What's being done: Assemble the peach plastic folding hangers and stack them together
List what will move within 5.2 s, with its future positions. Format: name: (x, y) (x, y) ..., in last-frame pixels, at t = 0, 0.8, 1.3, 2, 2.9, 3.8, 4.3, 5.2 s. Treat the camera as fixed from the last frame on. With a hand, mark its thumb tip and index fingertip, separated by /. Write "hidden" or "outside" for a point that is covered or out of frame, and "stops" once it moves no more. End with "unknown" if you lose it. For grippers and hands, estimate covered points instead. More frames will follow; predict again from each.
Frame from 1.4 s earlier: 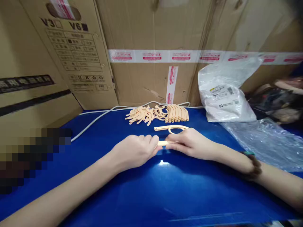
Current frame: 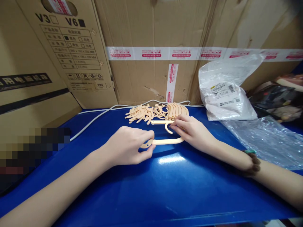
peach plastic folding hanger: (169, 133) (170, 135) (169, 136) (169, 135) (169, 135) (169, 136) (169, 137) (167, 143)
left hand: (152, 146)/(148, 146) (146, 149)/(149, 150) (142, 142)/(153, 146) (144, 138)/(154, 145) (156, 145)/(155, 142) (154, 144)/(154, 143) (155, 143)/(155, 144) (152, 139)/(157, 138)
right hand: (173, 126)/(172, 131) (179, 126)/(172, 125) (175, 129)/(171, 129) (175, 128)/(174, 131) (178, 128)/(174, 129) (175, 130)/(173, 131) (173, 135)/(169, 134) (167, 144)/(167, 143)

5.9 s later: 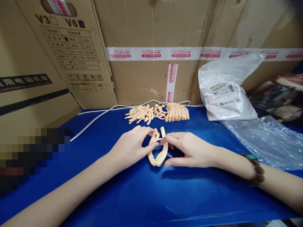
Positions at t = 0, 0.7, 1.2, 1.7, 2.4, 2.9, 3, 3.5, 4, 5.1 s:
peach plastic folding hanger: (158, 148) (149, 143) (147, 142) (144, 142) stops
small peach hanger extension arm: hidden hidden hidden hidden hidden hidden hidden (149, 108) (166, 127) (180, 134)
left hand: (157, 142)/(156, 134) (151, 139)/(155, 135) (148, 137)/(150, 136) (143, 129)/(144, 129) (156, 113)/(148, 115) (154, 116)/(151, 113) (154, 117)/(150, 113) (146, 107)/(145, 118) (164, 138)/(157, 148) (165, 151)/(164, 142)
right hand: (165, 167)/(161, 147) (167, 142)/(168, 140) (168, 143)/(167, 141) (166, 153)/(165, 149) (168, 146)/(167, 146) (168, 146)/(167, 146) (168, 146)/(167, 145) (169, 141)/(167, 139) (169, 139)/(160, 121) (172, 129)/(171, 129)

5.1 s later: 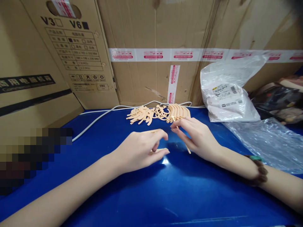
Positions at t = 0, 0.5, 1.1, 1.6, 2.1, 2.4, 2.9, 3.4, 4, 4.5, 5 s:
small peach hanger extension arm: (182, 136) (176, 127) (175, 129) (177, 137) (173, 134) (172, 131) (174, 134) (174, 136) (175, 136) (175, 138) (173, 141)
left hand: (167, 152)/(165, 143) (164, 155)/(158, 142) (163, 142)/(159, 144) (161, 133)/(159, 138) (162, 134)/(159, 139) (162, 135)/(160, 139) (165, 137)/(168, 133) (165, 141)/(169, 135) (165, 142)/(169, 135) (165, 142)/(170, 139) (165, 145)/(169, 140)
right hand: (174, 130)/(172, 130) (173, 131)/(167, 128) (176, 133)/(165, 127) (175, 135)/(168, 130) (169, 137)/(168, 132) (172, 134)/(174, 139) (170, 137)/(168, 140) (168, 139)/(173, 145) (168, 139)/(169, 143) (168, 141)/(179, 147) (170, 142)/(179, 146)

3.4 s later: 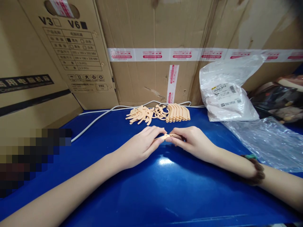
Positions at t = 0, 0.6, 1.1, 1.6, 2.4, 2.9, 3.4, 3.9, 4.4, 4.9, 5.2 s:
peach plastic folding hanger: (151, 138) (151, 139) (150, 139) (150, 140) (150, 141) (150, 141) (151, 141) (151, 142) (152, 142) (152, 146) (149, 147)
small peach hanger extension arm: (173, 136) (174, 136) (174, 138) (173, 141) (171, 142) (171, 142) (171, 143) (171, 144) (173, 146) (178, 157) (175, 159)
left hand: (164, 140)/(169, 135) (165, 142)/(168, 135) (165, 142)/(170, 139) (164, 145)/(169, 140) (164, 146)/(169, 141) (164, 146)/(170, 143) (164, 147)/(170, 143) (165, 148)/(170, 144) (164, 148)/(171, 145) (163, 151)/(166, 140) (154, 143)/(162, 130)
right hand: (167, 139)/(173, 144) (168, 139)/(169, 143) (168, 140)/(178, 147) (170, 142)/(178, 146) (170, 145)/(178, 146) (170, 145)/(179, 148) (170, 146)/(179, 146) (169, 147)/(179, 147) (167, 150)/(178, 148) (169, 165)/(182, 156) (168, 177)/(173, 162)

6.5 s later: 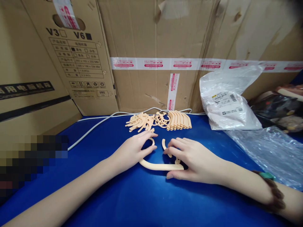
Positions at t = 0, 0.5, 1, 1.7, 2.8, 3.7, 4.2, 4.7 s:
peach plastic folding hanger: (152, 153) (153, 158) (152, 158) (152, 154) (153, 153) (162, 160) (160, 164) (157, 158)
small peach hanger extension arm: (170, 154) (165, 166) (162, 169) hidden hidden hidden hidden hidden
left hand: (156, 146)/(158, 136) (157, 149)/(159, 139) (157, 147)/(161, 141) (149, 141)/(159, 138) (147, 139)/(155, 141) (149, 152)/(162, 139) (162, 177)/(165, 141) (159, 169)/(162, 149)
right hand: (167, 180)/(165, 156) (168, 186)/(162, 171) (173, 178)/(161, 175) (174, 169)/(158, 171) (170, 158)/(164, 154) (165, 171)/(164, 150) (166, 189)/(155, 158) (165, 169)/(159, 151)

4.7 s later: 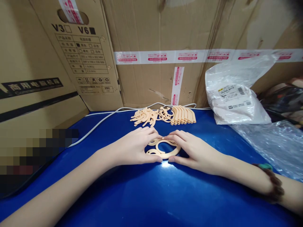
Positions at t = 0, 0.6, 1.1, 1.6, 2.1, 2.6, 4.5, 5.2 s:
peach plastic folding hanger: (162, 148) (133, 139) (129, 133) (130, 132) (127, 132) stops
left hand: (163, 159)/(167, 141) (132, 145)/(138, 134) (125, 137)/(132, 129) (126, 134)/(140, 128) (165, 151)/(167, 138) (165, 151)/(166, 137) (164, 151)/(165, 137) (163, 137)/(161, 130)
right hand: (170, 159)/(163, 142) (170, 159)/(164, 142) (170, 159)/(165, 144) (170, 159)/(165, 144) (170, 158)/(165, 143) (189, 118)/(189, 113) unknown

